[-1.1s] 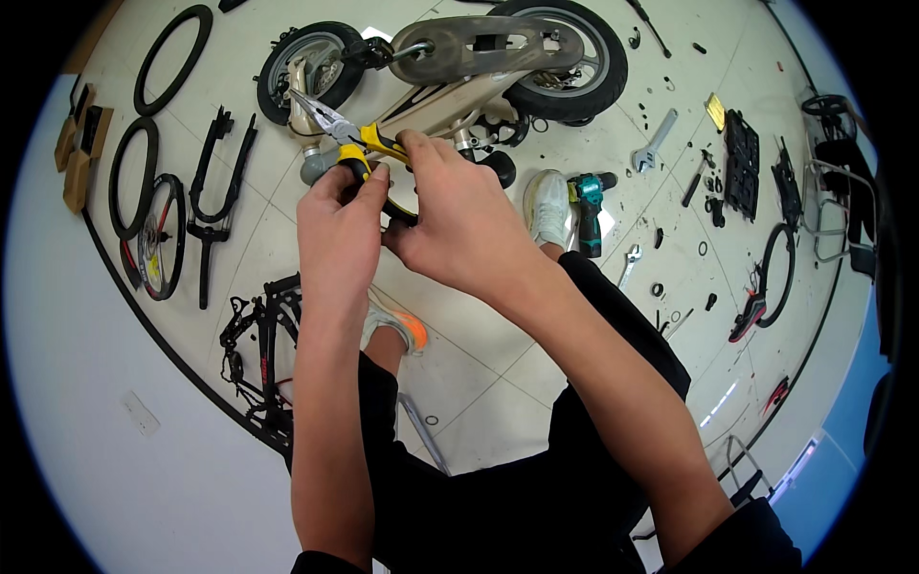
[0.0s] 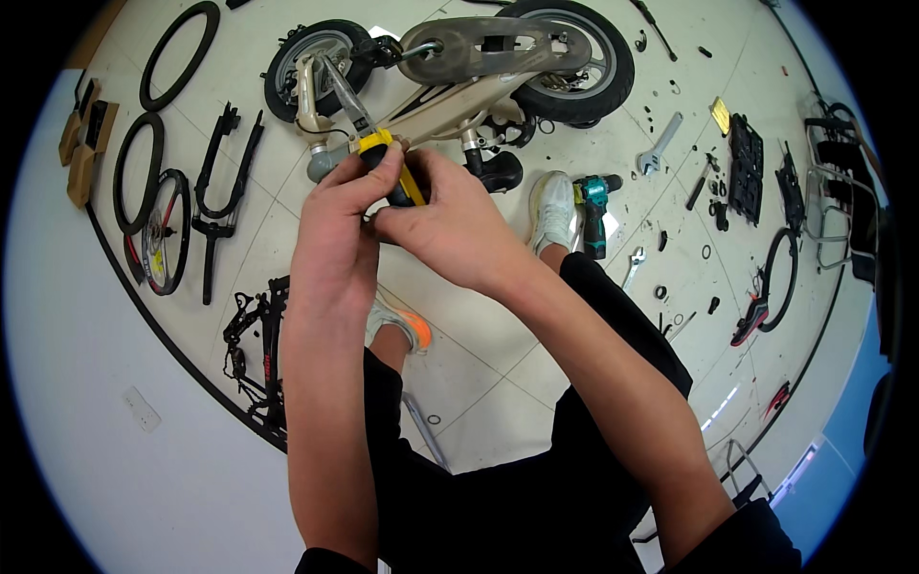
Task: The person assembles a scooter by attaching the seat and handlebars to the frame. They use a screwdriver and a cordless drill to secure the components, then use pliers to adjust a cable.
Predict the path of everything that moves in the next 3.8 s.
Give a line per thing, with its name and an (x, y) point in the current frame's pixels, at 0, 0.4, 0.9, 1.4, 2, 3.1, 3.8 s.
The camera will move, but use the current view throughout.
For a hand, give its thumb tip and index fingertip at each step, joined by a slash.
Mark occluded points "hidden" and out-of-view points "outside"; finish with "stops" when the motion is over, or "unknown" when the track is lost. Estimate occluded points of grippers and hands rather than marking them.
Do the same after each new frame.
yellow and black needle-nose pliers: (376, 143) (396, 151) (402, 150) (409, 151) (393, 153) (375, 190) (372, 197)
left hand: (390, 151)/(399, 146) (413, 165)/(422, 153) (428, 175)/(424, 151) (434, 179)/(422, 155) (415, 167)/(392, 129) (270, 136)/(292, 120) (263, 142)/(289, 125)
right hand: (381, 214)/(395, 174) (411, 205)/(419, 173) (406, 204)/(412, 178) (406, 204)/(404, 182) (407, 210)/(415, 187) (413, 241)/(422, 210) (412, 236)/(417, 210)

